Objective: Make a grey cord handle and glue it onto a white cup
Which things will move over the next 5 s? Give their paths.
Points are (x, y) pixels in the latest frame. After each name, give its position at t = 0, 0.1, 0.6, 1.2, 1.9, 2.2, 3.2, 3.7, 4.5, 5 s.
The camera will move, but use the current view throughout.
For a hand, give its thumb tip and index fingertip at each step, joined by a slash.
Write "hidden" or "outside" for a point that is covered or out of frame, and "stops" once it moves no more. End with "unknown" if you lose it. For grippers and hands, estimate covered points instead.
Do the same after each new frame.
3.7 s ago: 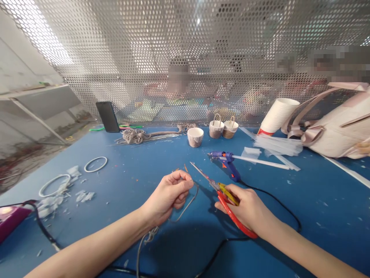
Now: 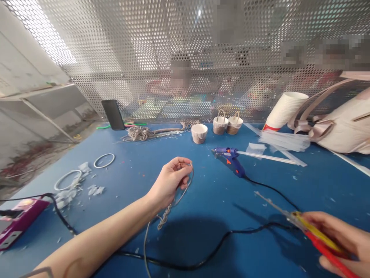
red and yellow scissors: (306, 229) (285, 227) (239, 190) (232, 187) (226, 207) (224, 206) (229, 194) (232, 195) (238, 199) (239, 200)
grey cord for handle: (180, 198) (184, 202) (186, 200) (184, 202) (184, 200) (180, 202) (183, 200) (180, 200) (177, 205) (182, 199)
left hand: (195, 168)/(190, 164) (196, 170)/(192, 166) (197, 173)/(193, 172) (199, 178)/(194, 176) (192, 168)/(192, 167) (194, 169)/(192, 167) (202, 172)/(200, 172) (199, 174)/(201, 173) (201, 188)/(200, 188) (201, 184)/(199, 186)
right hand: (312, 247)/(293, 220) (291, 242)/(274, 213) (236, 196)/(240, 183) (231, 191)/(236, 179) (220, 216)/(228, 218) (218, 213)/(221, 211) (219, 202)/(233, 205) (222, 202)/(236, 207) (226, 214)/(229, 198) (225, 212)/(243, 215)

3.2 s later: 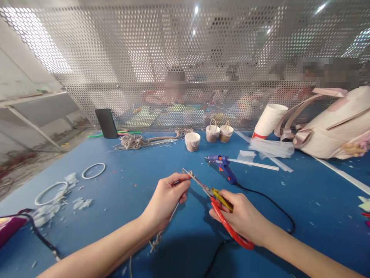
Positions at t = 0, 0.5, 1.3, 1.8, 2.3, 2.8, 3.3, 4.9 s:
red and yellow scissors: (219, 202) (222, 204) (227, 209) (227, 210) (228, 212) (227, 212) (222, 204) (283, 196)
grey cord for handle: (175, 210) (172, 211) (169, 216) (174, 210) (173, 211) (175, 213) (176, 199) (148, 172)
left hand: (194, 181)/(193, 181) (192, 183)/(194, 182) (193, 197)/(193, 198) (193, 193)/(191, 195) (193, 192)/(193, 195) (195, 196)/(191, 201) (182, 185)/(183, 187) (149, 137)/(146, 132)
right hand: (212, 211)/(225, 214) (214, 211)/(229, 216) (219, 224)/(221, 207) (218, 222)/(235, 224) (220, 223)/(236, 221) (218, 225)/(227, 221) (215, 213)/(222, 210) (225, 216)/(223, 208)

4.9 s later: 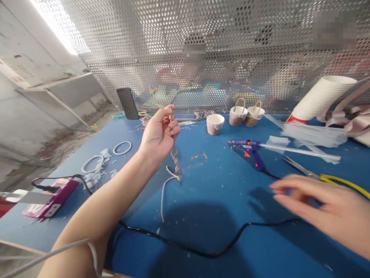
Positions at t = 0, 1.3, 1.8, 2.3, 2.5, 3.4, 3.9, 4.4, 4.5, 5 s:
grey cord for handle: (175, 151) (142, 144) (166, 146) (152, 141) (122, 139) (144, 177) (154, 183) (168, 185) (168, 184) (164, 177)
tangled grey cord piece: hidden (166, 188) (175, 184) (180, 181) (180, 184) (170, 152) (165, 135) stops
left hand: (175, 114)/(172, 108) (119, 106)/(110, 102) (157, 108)/(149, 101) (127, 93)/(117, 86) (78, 79)/(66, 71) (137, 135)/(133, 126) (162, 144)/(161, 140) (175, 149)/(175, 144) (175, 148)/(175, 143) (169, 142)/(170, 136)
right hand: (255, 199)/(249, 191) (170, 168)/(167, 166) (177, 169)/(177, 171) (202, 170)/(200, 176) (196, 170)/(195, 172) unknown

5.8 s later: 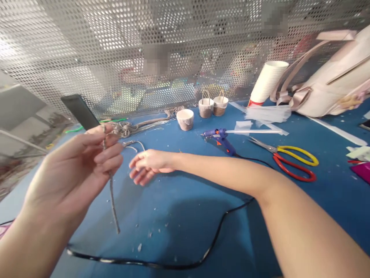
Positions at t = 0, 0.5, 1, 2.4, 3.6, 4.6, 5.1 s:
blue hot glue gun: (220, 137) (220, 137) (218, 138) (216, 151) stops
grey cord for handle: (112, 189) (148, 191) (173, 178) (170, 181) stops
left hand: (111, 141)/(106, 133) (161, 148)/(162, 145) (191, 148)/(192, 148) (189, 146)/(186, 155) stops
right hand: (137, 180)/(129, 179) (184, 161)/(178, 163) (225, 145)/(232, 149) (212, 157)/(214, 160) (212, 155)/(215, 163) stops

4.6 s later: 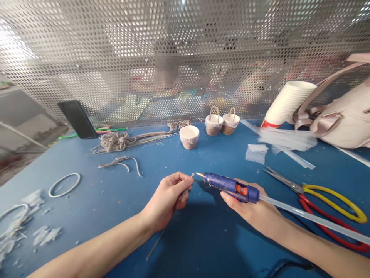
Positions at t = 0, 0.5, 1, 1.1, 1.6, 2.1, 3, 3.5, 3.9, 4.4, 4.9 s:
right hand: (224, 193)/(229, 202) (224, 191)/(228, 204) (223, 193)/(225, 203) (223, 193)/(225, 202) (221, 195)/(226, 205) (222, 194)/(222, 201) (226, 190)/(223, 193) (222, 196)/(223, 201) stops

